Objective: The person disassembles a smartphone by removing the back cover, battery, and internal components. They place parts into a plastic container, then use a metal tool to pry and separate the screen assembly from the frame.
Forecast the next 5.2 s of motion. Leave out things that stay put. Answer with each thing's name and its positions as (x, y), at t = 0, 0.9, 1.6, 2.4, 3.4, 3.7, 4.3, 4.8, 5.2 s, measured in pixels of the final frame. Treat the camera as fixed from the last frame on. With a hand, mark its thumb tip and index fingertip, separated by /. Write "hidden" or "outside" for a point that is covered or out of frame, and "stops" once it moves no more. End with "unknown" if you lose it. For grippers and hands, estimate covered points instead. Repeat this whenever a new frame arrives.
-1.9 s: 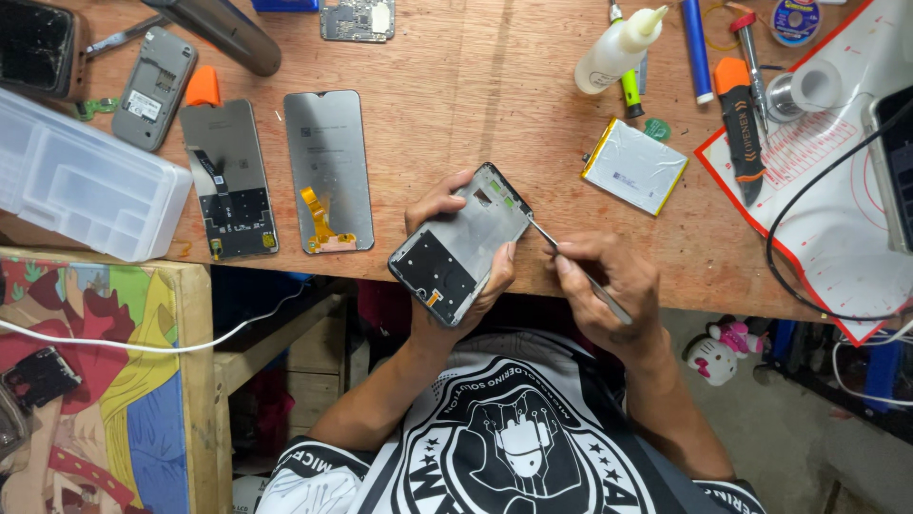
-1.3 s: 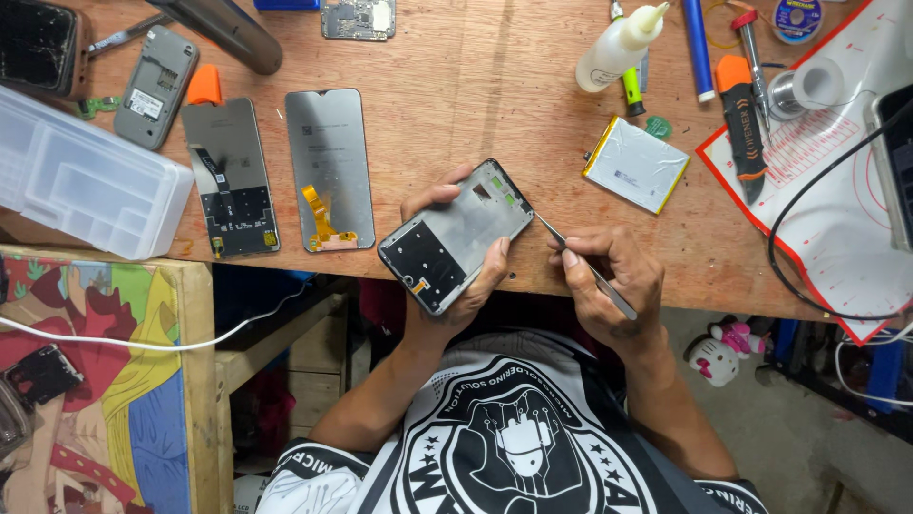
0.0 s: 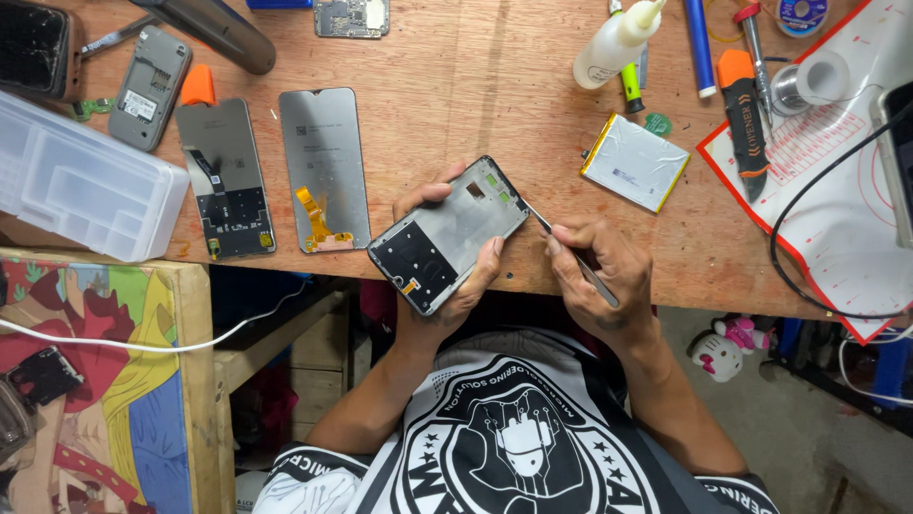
smartphone mid-frame chassis: (448, 236) (446, 235) (450, 232) (444, 231) (445, 231) (446, 233) (439, 219) (451, 166) (448, 153)
metal tweezers: (572, 256) (560, 252) (558, 238) (554, 242) (546, 225) (540, 216) (551, 227) (553, 252) (557, 257)
left hand: (496, 241)/(447, 189) (495, 242)/(449, 188) (498, 241)/(451, 185) (492, 242)/(447, 184) (493, 241)/(445, 185) (496, 244)/(447, 188) (458, 240)/(444, 169) (470, 170)/(465, 174) (478, 172)/(470, 168)
right hand: (554, 238)/(558, 234) (553, 263)/(547, 229) (548, 243)/(548, 216) (546, 241)/(545, 222) (533, 225)/(529, 202) (530, 214)/(528, 195) (547, 227)/(544, 209) (542, 251)/(536, 225) (551, 263)/(543, 229)

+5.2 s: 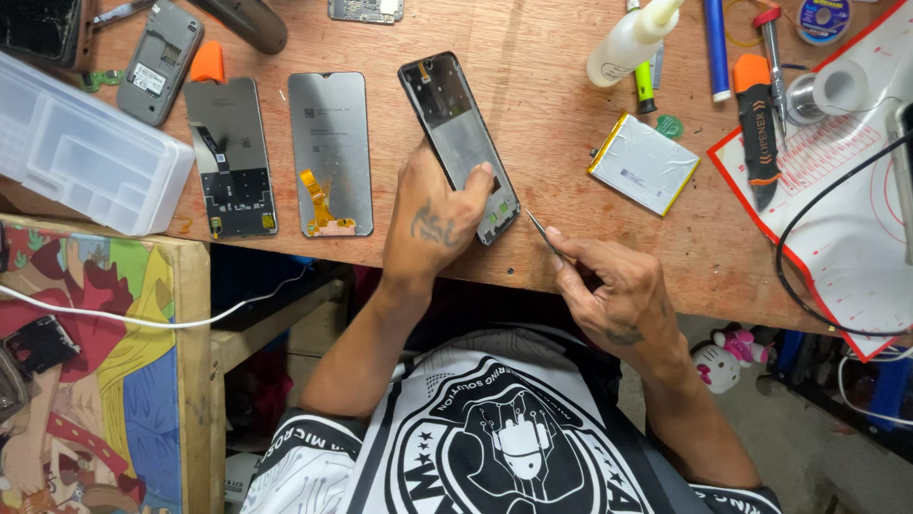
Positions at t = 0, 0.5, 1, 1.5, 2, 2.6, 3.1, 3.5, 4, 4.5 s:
metal tweezers: (564, 257) (557, 256) (554, 250) (554, 242) (546, 227) (535, 197) (537, 213) (553, 257) (532, 194) (508, 129)
left hand: (489, 168)/(481, 164) (482, 171)/(476, 169) (484, 167)/(479, 179) (482, 165)/(474, 170) (481, 166)/(475, 171) (486, 170)/(477, 179) (483, 171)/(473, 184) (481, 164)/(484, 185) (483, 165)/(483, 188) (491, 173)/(485, 177)
right hand: (557, 263)/(551, 228) (550, 258)/(547, 234) (546, 253)/(539, 226) (544, 246)/(537, 219) (540, 231)/(534, 206) (522, 194)/(521, 171) (527, 218)/(524, 191) (545, 259)/(541, 235) (520, 193)/(520, 170) (501, 135)/(498, 111)

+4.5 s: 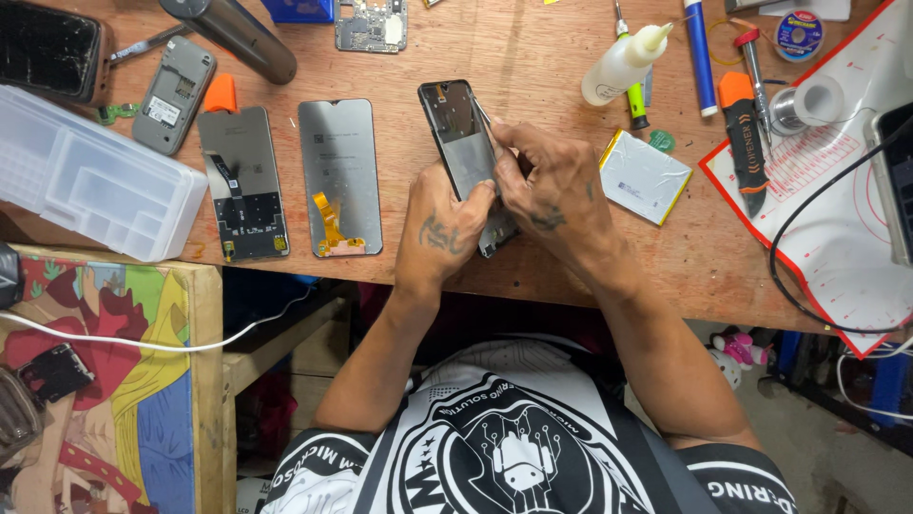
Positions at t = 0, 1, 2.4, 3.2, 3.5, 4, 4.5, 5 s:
smartphone mid-frame chassis: (468, 166) (473, 169) (485, 183) (489, 194) (489, 194) (487, 190) (475, 197) (475, 194)
metal tweezers: (505, 146) (516, 160) (543, 203) (563, 261) (544, 303) (556, 237) (564, 248) (552, 299)
left hand: (490, 188)/(484, 191) (488, 187)/(489, 199) (498, 229)/(478, 183) (520, 267)/(493, 204) (493, 287)/(483, 304) (487, 285)/(453, 227) (491, 239)/(465, 204) (493, 238)/(466, 202)
right hand: (499, 152)/(495, 129) (504, 161)/(506, 145) (542, 208)/(538, 189) (544, 272)/(533, 245) (553, 316)/(539, 295) (538, 242)/(554, 247) (556, 260)/(553, 218) (544, 307)/(540, 287)

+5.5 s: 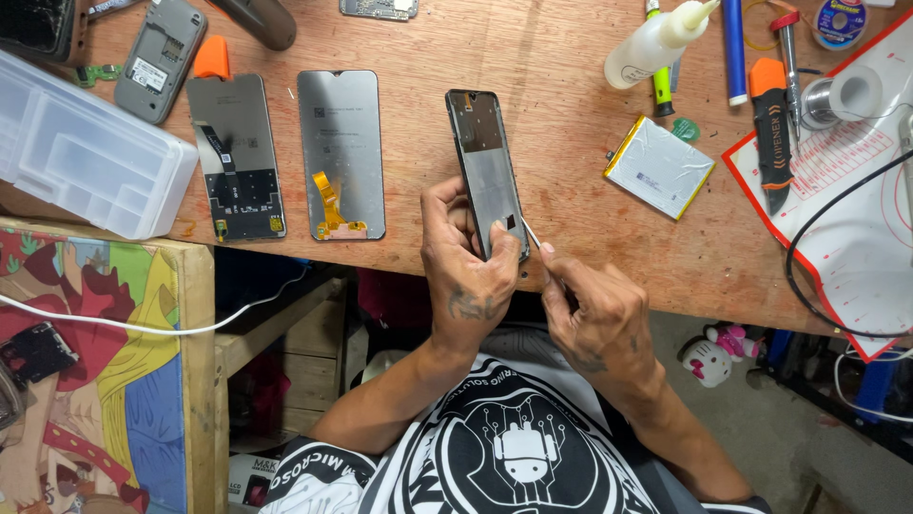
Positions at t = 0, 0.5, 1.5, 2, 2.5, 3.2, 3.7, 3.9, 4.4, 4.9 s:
smartphone mid-frame chassis: (486, 176) (485, 176) (483, 176) (491, 178) (494, 231) (497, 236) (458, 241) stops
metal tweezers: (558, 271) (547, 232) (530, 162) (569, 136) (602, 137) (616, 155) (602, 202) (597, 214) (561, 226) (562, 225)
left hand: (505, 222)/(479, 185) (505, 222)/(477, 184) (502, 221)/(476, 184) (502, 221)/(482, 186) (456, 253)/(468, 220) (457, 244)/(448, 180) (512, 255)/(462, 180) (502, 253)/(460, 178) (512, 254)/(466, 182) (512, 253)/(466, 181)
right hand: (546, 275)/(545, 252) (536, 237)/(535, 218) (522, 172)/(523, 154) (563, 138)/(573, 110) (562, 166)/(556, 162) (582, 183)/(572, 178) (590, 210)/(580, 185) (588, 223)/(594, 194) (544, 221)/(542, 194) (546, 223)/(542, 195)

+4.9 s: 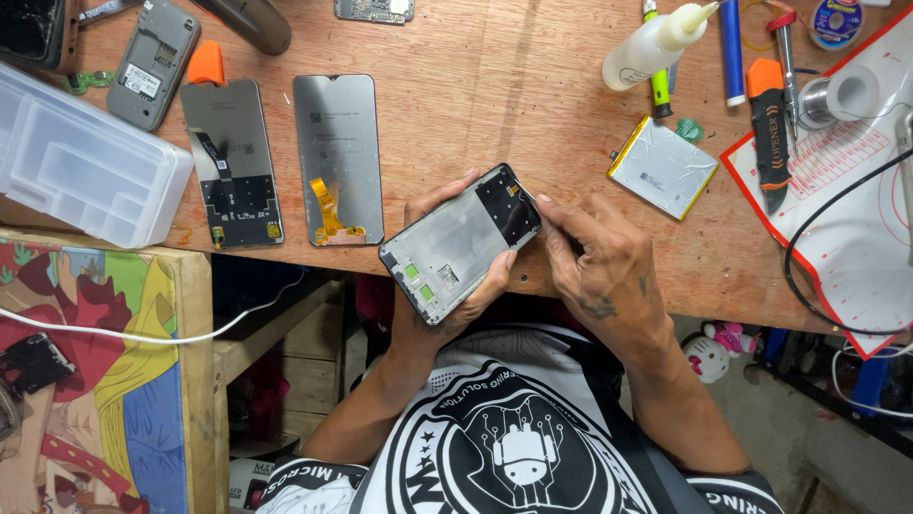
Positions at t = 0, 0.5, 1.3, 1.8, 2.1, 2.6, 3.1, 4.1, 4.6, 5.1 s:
smartphone mid-frame chassis: (461, 244) (461, 245) (455, 239) (454, 231) stops
metal tweezers: (561, 228) (561, 223) (554, 205) (569, 174) (569, 174) (568, 180) (559, 180) (567, 180) stops
left hand: (511, 257)/(465, 185) (512, 258)/(465, 186) (501, 255)/(459, 183) (497, 246)/(460, 182) (494, 238)/(460, 183) (497, 240)/(461, 184) stops
right hand: (545, 226)/(541, 198) (543, 224)/(539, 195) (540, 207)/(534, 185) (550, 175)/(554, 170) (565, 175)/(561, 168) stops

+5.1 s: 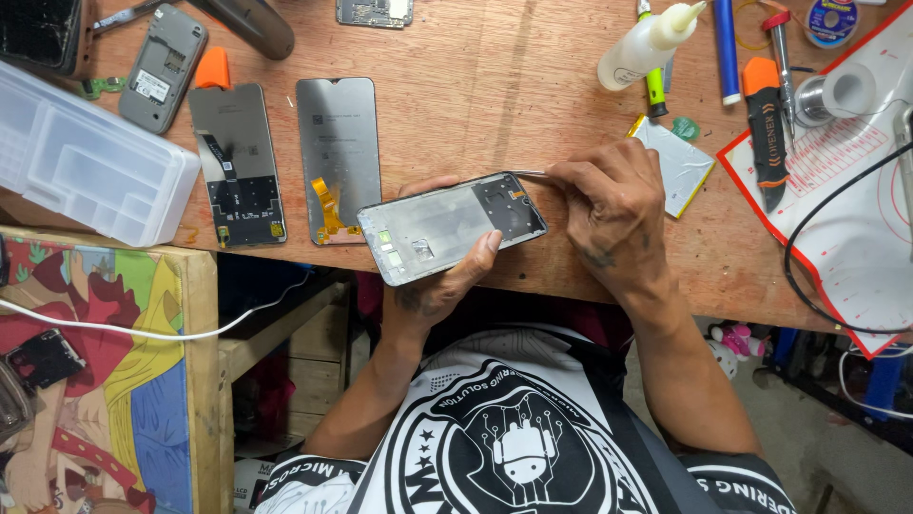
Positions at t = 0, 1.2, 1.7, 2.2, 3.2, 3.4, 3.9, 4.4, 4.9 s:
metal tweezers: (562, 180) (560, 191) (564, 177) (553, 175) (552, 177) (543, 176) (540, 177) (552, 179) (539, 176)
left hand: (497, 237)/(455, 181) (511, 256)/(465, 190) (502, 253)/(463, 185) (504, 249)/(462, 183) (502, 248)/(464, 183) (497, 247)/(462, 183) (495, 245)/(461, 184) (499, 244)/(462, 182) (488, 244)/(455, 186)
right hand: (565, 182)/(556, 171) (561, 201)/(546, 180) (567, 183)/(546, 169) (560, 182)/(537, 173) (547, 186)/(534, 174) (545, 185)/(522, 173) (536, 185)/(520, 175) (550, 188)/(531, 180) (536, 191)/(521, 175)

